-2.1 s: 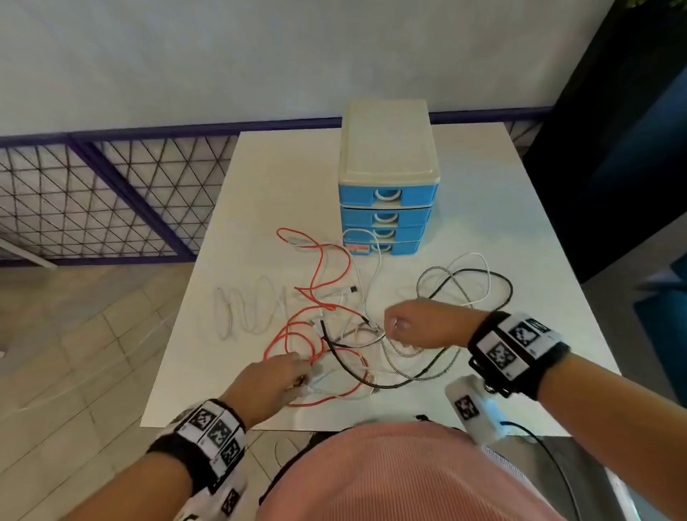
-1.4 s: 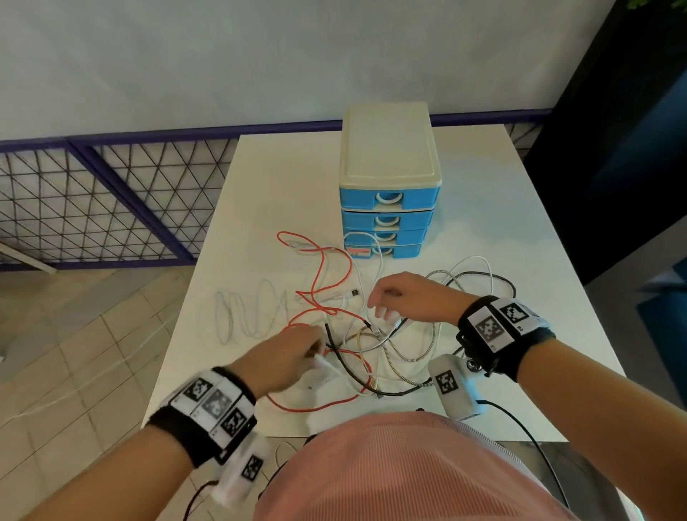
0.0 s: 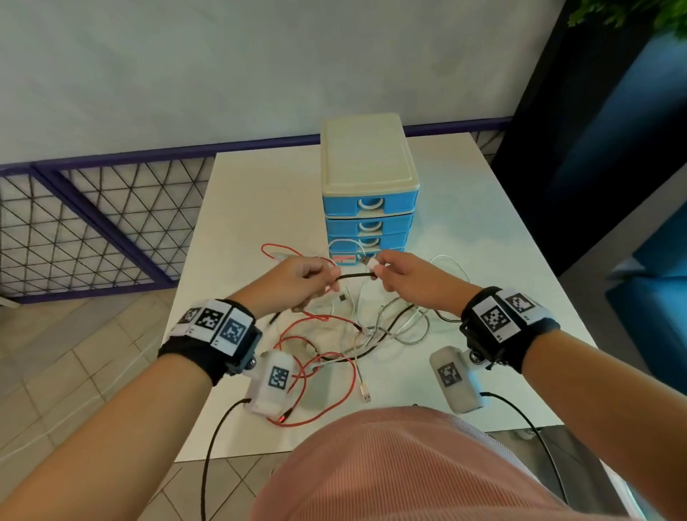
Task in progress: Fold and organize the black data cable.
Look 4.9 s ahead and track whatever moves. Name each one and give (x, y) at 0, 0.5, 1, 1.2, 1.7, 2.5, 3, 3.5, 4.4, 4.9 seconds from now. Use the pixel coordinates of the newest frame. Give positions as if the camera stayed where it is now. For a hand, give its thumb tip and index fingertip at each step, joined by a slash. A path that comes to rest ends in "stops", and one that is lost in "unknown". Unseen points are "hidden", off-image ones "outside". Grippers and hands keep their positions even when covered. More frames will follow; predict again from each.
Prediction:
black data cable: (360, 276) (324, 272) (338, 258) (383, 333) (335, 265) (317, 191) (304, 203) (353, 227) (394, 313) (415, 317)
white data cable: (370, 301) (363, 291) (365, 290) (372, 315) (363, 287) (387, 282) (391, 287) (391, 281) (428, 297) (427, 288)
left hand: (338, 267)/(336, 289) (246, 262)/(252, 283) (310, 277)/(310, 257) (366, 280)/(361, 263) (282, 274)/(280, 285) (248, 132)/(263, 160) (260, 215)/(269, 188) (349, 231)/(352, 255) (387, 293)/(392, 307) (409, 297)/(403, 314)
right hand: (369, 263)/(372, 277) (403, 265)/(405, 287) (392, 248)/(397, 269) (363, 261)/(370, 283) (407, 247)/(415, 269) (393, 251)/(395, 277) (392, 231)/(400, 253) (415, 202)/(407, 206) (418, 212)/(410, 201) (429, 218)/(418, 228)

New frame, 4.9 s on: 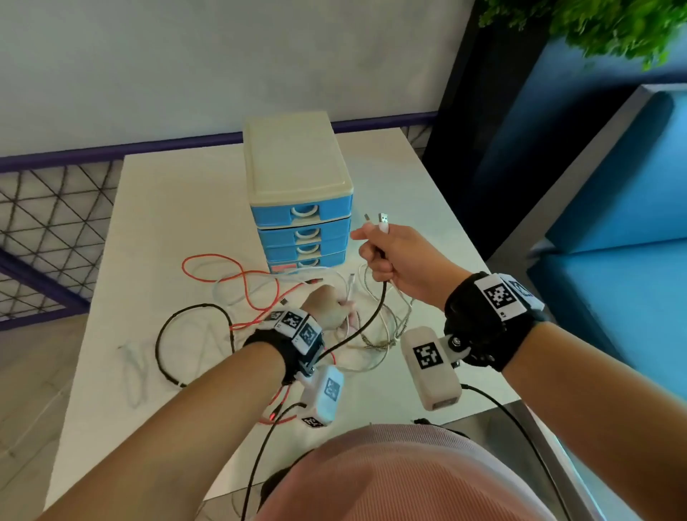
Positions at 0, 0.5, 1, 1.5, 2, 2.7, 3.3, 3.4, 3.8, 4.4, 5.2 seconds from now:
black data cable: (360, 330) (303, 304) (292, 341) (343, 393) (325, 379) (333, 384) (325, 367) (323, 363) (285, 321) (338, 275) (317, 171)
white data cable: (370, 295) (340, 281) (314, 252) (330, 296) (304, 220) (274, 219) (263, 258) (363, 280) (332, 264) (317, 242) (308, 192)
left hand: (354, 303)/(350, 322) (313, 210)/(324, 233) (253, 281)/(236, 315) (279, 248)/(285, 267) (217, 279)/(201, 314) (247, 220)/(248, 250) (199, 310)/(203, 313) (229, 273)/(236, 266) (346, 265)/(325, 278) (290, 269)/(284, 293) (258, 215)/(249, 248)
right hand: (365, 226)/(355, 237) (316, 184)/(299, 205) (374, 153)/(371, 176) (273, 234)/(289, 256) (360, 164)/(380, 187) (286, 216)/(309, 247) (354, 160)/(346, 182) (348, 158)/(345, 179) (349, 138)/(340, 160) (339, 172)/(339, 185) (352, 162)/(361, 182)

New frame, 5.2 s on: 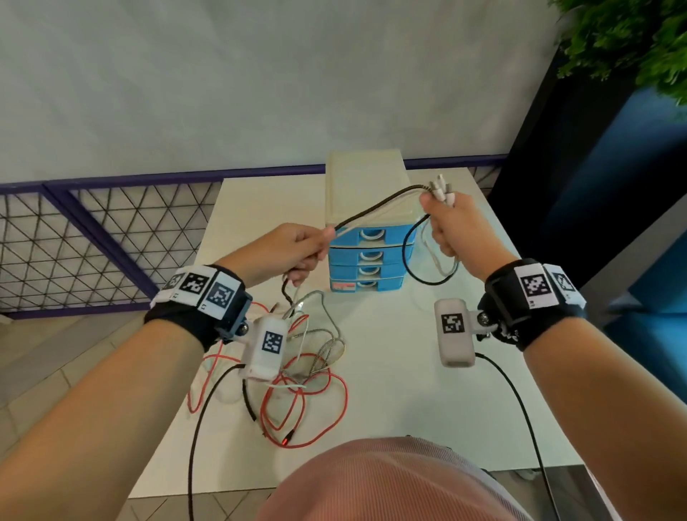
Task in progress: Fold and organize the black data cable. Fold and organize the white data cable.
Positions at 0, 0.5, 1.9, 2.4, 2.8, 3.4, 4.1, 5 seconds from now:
black data cable: (392, 198) (399, 194) (383, 248) (420, 232) (399, 302) (395, 301) (378, 303) (368, 296)
white data cable: (381, 215) (351, 224) (361, 211) (405, 254) (388, 319) (384, 324) (369, 322) (357, 312)
white data cable: (306, 349) (306, 349) (306, 349) (306, 349) (306, 349) (282, 300) (268, 267) (310, 237)
left hand: (336, 230)/(325, 258) (286, 258)/(285, 281) (335, 250)/(329, 267) (311, 263)/(317, 258) (264, 315)/(272, 316) (290, 328)/(270, 329) (278, 232)/(284, 247) (332, 249)/(346, 257)
right hand: (423, 192)/(430, 210) (478, 173)/(478, 188) (388, 175)/(404, 202) (428, 172)/(451, 194) (391, 215)/(396, 229) (383, 226)/(381, 237) (345, 226)/(340, 242) (368, 195)/(365, 215)

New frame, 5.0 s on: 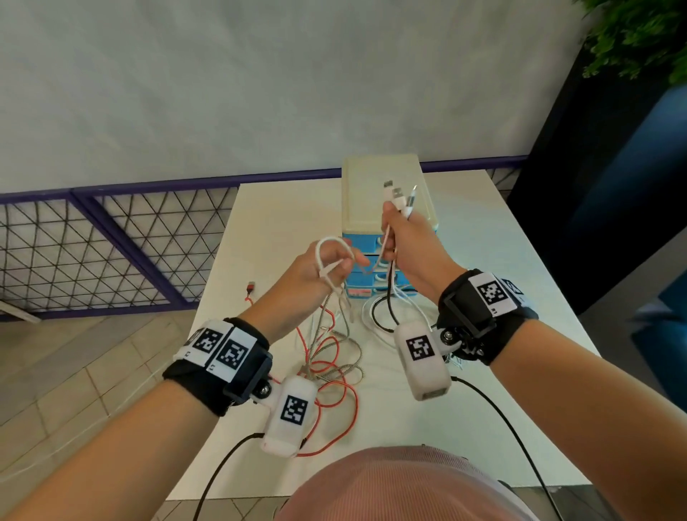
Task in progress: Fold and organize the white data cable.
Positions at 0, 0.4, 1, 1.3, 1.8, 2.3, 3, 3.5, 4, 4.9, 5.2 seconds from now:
black data cable: (386, 306) (392, 306) (421, 314) (414, 318) (414, 314) (411, 315) (411, 317) (413, 315) (414, 314) (417, 320) (411, 321)
white data cable: (376, 322) (383, 330) (407, 335) (404, 337) (404, 338) (403, 339) (403, 341) (402, 339) (406, 341) (401, 339) (411, 337)
white data cable: (335, 258) (363, 268) (383, 252) (368, 254) (362, 245) (368, 242) (313, 218) (347, 242) (438, 181) (356, 302) (359, 293)
silver braided data cable: (338, 354) (338, 354) (338, 354) (338, 354) (338, 354) (338, 354) (338, 354) (338, 354) (334, 373) (319, 311) (325, 307)
left hand: (350, 258)/(365, 267) (340, 260)/(337, 280) (311, 308)/(301, 324) (348, 278)/(338, 293) (341, 247)/(341, 269) (310, 285)/(293, 323) (339, 279)/(328, 303) (376, 292)/(363, 308) (309, 325)/(284, 337) (345, 241)/(342, 242) (336, 292)/(333, 304)
right hand: (387, 203)/(384, 224) (419, 177)/(413, 189) (512, 139)/(503, 154) (350, 267)/(364, 263) (378, 222)/(402, 239) (441, 177)/(458, 201) (373, 233)/(390, 221) (367, 241)/(374, 249) (458, 203)/(466, 206) (342, 264)/(367, 279) (358, 262)/(367, 283)

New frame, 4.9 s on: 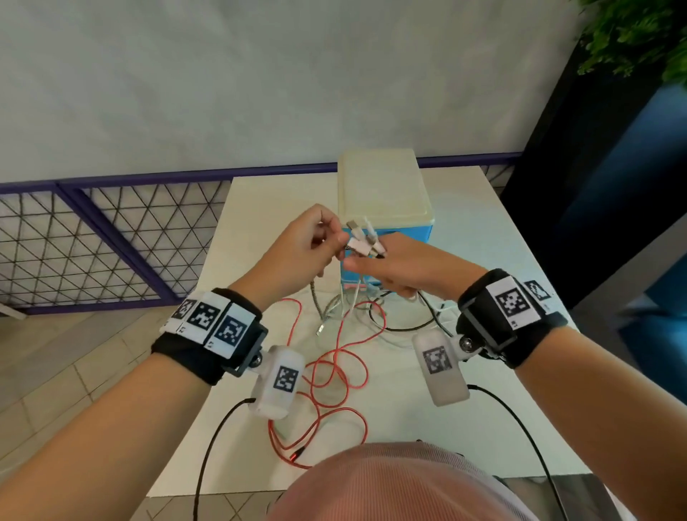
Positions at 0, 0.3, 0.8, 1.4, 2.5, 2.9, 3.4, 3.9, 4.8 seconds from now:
black data cable: (413, 314) (407, 315) (411, 309) (401, 317) (414, 309) (413, 307) (401, 318) (411, 311) (433, 313)
white data cable: (397, 333) (407, 331) (397, 335) (395, 333) (399, 325) (394, 326) (399, 332) (391, 314) (447, 308)
white data cable: (354, 295) (357, 286) (376, 262) (363, 296) (385, 254) (384, 261) (361, 294) (370, 270) (406, 322)
silver braided data cable: (322, 301) (326, 299) (341, 267) (345, 281) (357, 225) (349, 219) (357, 270) (389, 290) (421, 331)
left hand: (341, 234)/(339, 236) (331, 286)/(328, 298) (287, 331)/(289, 346) (333, 254)/(337, 271) (299, 273)/(303, 294) (290, 274)/(300, 282) (332, 238)/(350, 239) (363, 245)/(359, 232) (436, 293)/(426, 294)
right hand: (339, 258)/(363, 273) (354, 256)/(363, 277) (408, 197)/(410, 222) (335, 259)/(360, 273) (446, 154)/(461, 188) (399, 193)/(406, 214) (326, 264)/(326, 250) (372, 187)/(368, 224) (441, 190)/(437, 219)

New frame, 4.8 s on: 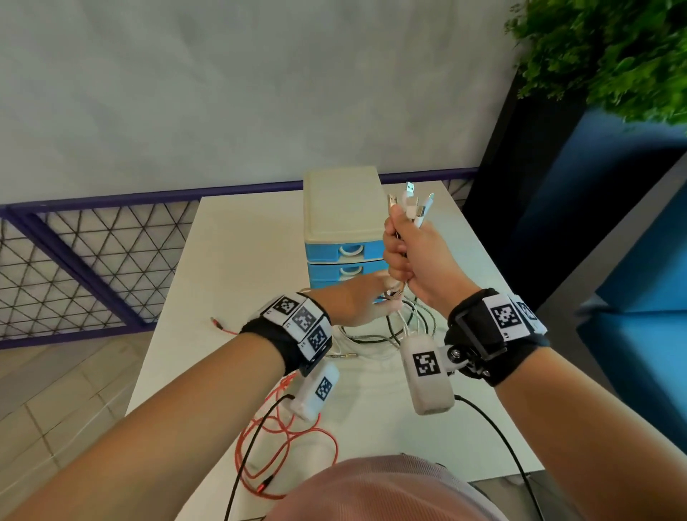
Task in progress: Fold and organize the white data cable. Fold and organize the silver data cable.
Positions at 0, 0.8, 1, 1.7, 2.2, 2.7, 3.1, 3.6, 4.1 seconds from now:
black data cable: (395, 322) (442, 301) (524, 155) (501, 292) (512, 323) (491, 315) (504, 315) stops
white data cable: (408, 317) (425, 241) (505, 128) (484, 269) (439, 275) (437, 278) (442, 273) stops
white data cable: (370, 333) (365, 286) (493, 139) (480, 285) (436, 294) (429, 295) (434, 291) stops
silver braided data cable: (360, 338) (384, 340) (456, 306) (399, 326) (369, 340) (364, 358) (371, 338) stops
red data cable: (279, 435) (279, 435) (279, 435) (279, 435) (277, 413) (275, 395) (280, 387) (293, 375) (292, 358)
right hand: (395, 205)/(392, 232) (439, 156)/(446, 196) (427, 161)/(436, 206) (379, 240)/(366, 262) (339, 260)/(340, 281) (299, 308)/(317, 325) (325, 272)/(340, 289) (323, 280)/(337, 295) (308, 291)/(338, 304)

